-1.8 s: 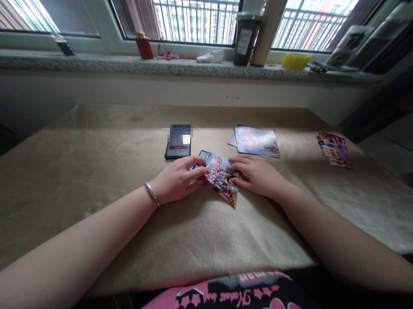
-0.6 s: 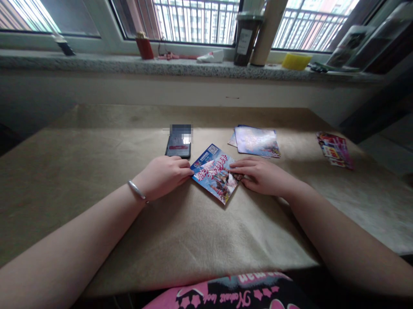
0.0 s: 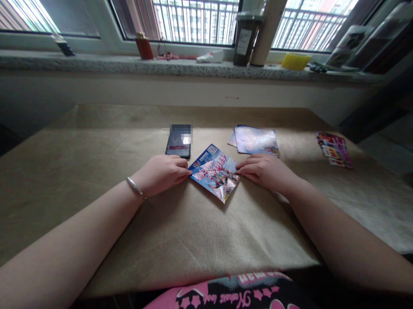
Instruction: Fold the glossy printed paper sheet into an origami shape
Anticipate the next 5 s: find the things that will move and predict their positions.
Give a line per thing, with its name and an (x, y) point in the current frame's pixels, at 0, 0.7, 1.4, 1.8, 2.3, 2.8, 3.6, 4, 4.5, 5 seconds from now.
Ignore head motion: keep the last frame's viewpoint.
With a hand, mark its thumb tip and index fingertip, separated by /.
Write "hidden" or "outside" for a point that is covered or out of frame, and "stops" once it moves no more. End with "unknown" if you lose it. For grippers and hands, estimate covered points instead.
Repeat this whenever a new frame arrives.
glossy printed origami sheet: (217, 173) (215, 165) (213, 163) (213, 163) (215, 162) (214, 162) (211, 171) (210, 171) (210, 170) (210, 168)
left hand: (188, 175)/(188, 176) (186, 172)/(186, 175) (193, 168)/(186, 169) (190, 168)/(186, 169) (190, 168)/(189, 167) (191, 169)/(195, 168) (196, 179)/(206, 180) (196, 182)/(204, 181) (196, 186)/(202, 183) (196, 183)/(197, 184)
right hand: (241, 173)/(236, 176) (244, 171)/(240, 174) (231, 170)/(229, 159) (238, 170)/(231, 161) (238, 167)/(234, 161) (240, 169)/(238, 170) (235, 180)/(234, 181) (235, 180)/(232, 180) (231, 183)/(225, 183) (233, 180)/(228, 182)

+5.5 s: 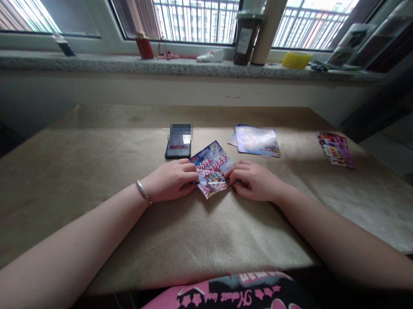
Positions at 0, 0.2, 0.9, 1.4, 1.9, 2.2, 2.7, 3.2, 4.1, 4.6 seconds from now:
glossy printed origami sheet: (211, 169) (211, 166) (210, 164) (211, 165) (211, 165) (211, 164) (210, 165) (211, 164) stops
left hand: (200, 183)/(199, 184) (199, 182)/(201, 186) (209, 179)/(198, 190) (204, 178)/(197, 185) (204, 176)/(199, 178) (203, 176)/(200, 177) (201, 176)/(198, 176) (202, 174)/(201, 174) (203, 180)/(203, 176) (204, 180)/(204, 175)
right hand: (237, 186)/(231, 187) (231, 188)/(228, 189) (226, 178)/(225, 181) (227, 176)/(226, 179) (228, 179)/(225, 179) (227, 180)/(221, 180) (226, 178)/(219, 178) (225, 178)/(219, 176) (228, 175)/(221, 172) (227, 175)/(221, 172)

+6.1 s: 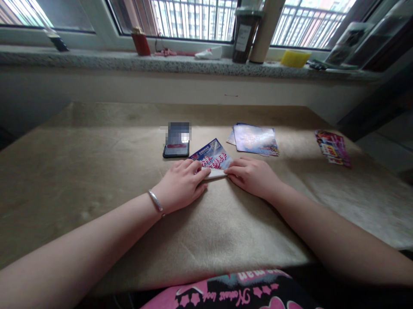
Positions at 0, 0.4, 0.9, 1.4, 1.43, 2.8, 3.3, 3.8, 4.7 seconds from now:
left hand: (207, 184)/(211, 173) (213, 194)/(211, 173) (214, 197)/(216, 173) (215, 199)/(216, 173) (215, 199)/(216, 174) (210, 200)/(215, 181) stops
right hand: (229, 175)/(226, 175) (232, 175)/(230, 177) (232, 176)/(230, 178) (227, 180)/(219, 179) (227, 180)/(219, 179) (233, 180)/(223, 180) (243, 177)/(227, 180) (246, 175)/(233, 179) (257, 171)/(243, 178)

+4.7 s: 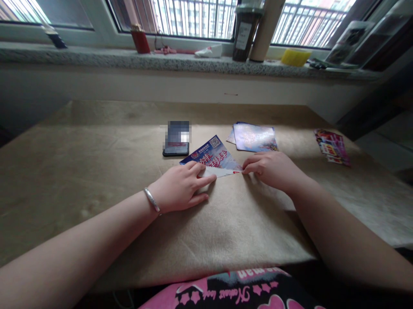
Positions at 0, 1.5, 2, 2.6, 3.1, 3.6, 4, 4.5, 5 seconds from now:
left hand: (209, 197)/(215, 180) (213, 193)/(220, 177) (211, 189)/(217, 178) (199, 196)/(205, 184) (192, 195)/(198, 186) (199, 192)/(207, 181) (200, 188)/(207, 183) (195, 185)/(202, 186) (193, 184)/(196, 188)
right hand: (257, 168)/(243, 176) (233, 178)/(222, 179) (234, 178)/(222, 179) (232, 178)/(222, 180) (233, 178)/(222, 180) (230, 180)/(218, 180) (229, 181)/(216, 180) (240, 177)/(226, 180) (248, 171)/(240, 178)

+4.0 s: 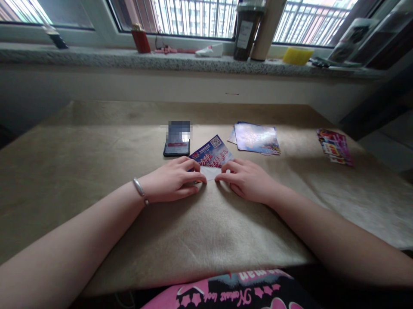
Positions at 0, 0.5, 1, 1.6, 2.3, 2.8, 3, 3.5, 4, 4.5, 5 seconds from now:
glossy printed origami sheet: (212, 159) (213, 160) (213, 161) (214, 160) (219, 162) (223, 170) (224, 174) (222, 175) (219, 166) (216, 162) (216, 161)
left hand: (199, 189)/(206, 184) (194, 186)/(200, 187) (192, 184)/(195, 188) (199, 182)/(204, 172) (201, 176)/(208, 177) (202, 180)/(212, 185) (202, 180)/(210, 184) (200, 177)/(209, 169) (204, 185)/(211, 180) (201, 180)/(199, 176) (201, 180)/(202, 175)
right hand: (229, 181)/(216, 181) (240, 178)/(226, 180) (248, 171)/(239, 178) (253, 167)/(248, 173) (241, 168)/(229, 166) (239, 168)/(228, 162) (240, 168)/(234, 165) (242, 166)/(234, 167) (240, 166)/(234, 167) (233, 180)/(230, 174) (238, 175)/(231, 177)

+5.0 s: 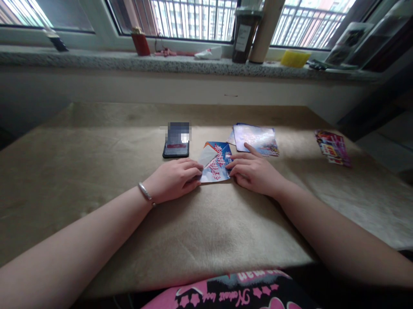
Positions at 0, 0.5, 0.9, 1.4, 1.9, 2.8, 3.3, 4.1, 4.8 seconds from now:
glossy printed origami sheet: (216, 163) (221, 164) (226, 169) (227, 169) (229, 167) (228, 167) (228, 167) (228, 166) (228, 163)
left hand: (200, 182)/(202, 177) (202, 182)/(210, 179) (204, 181)/(206, 183) (203, 182)/(212, 180) (205, 184)/(215, 178) (206, 188)/(216, 181) (206, 188)/(216, 181) (205, 185)/(215, 182) (207, 192)/(219, 180)
right hand: (238, 176)/(230, 179) (234, 170)/(235, 175) (235, 165)/(237, 170) (235, 166)/(235, 169) (238, 161)/(242, 166) (233, 168)/(241, 172) (234, 167)/(239, 171) (236, 167)/(241, 171) (222, 176)/(223, 175)

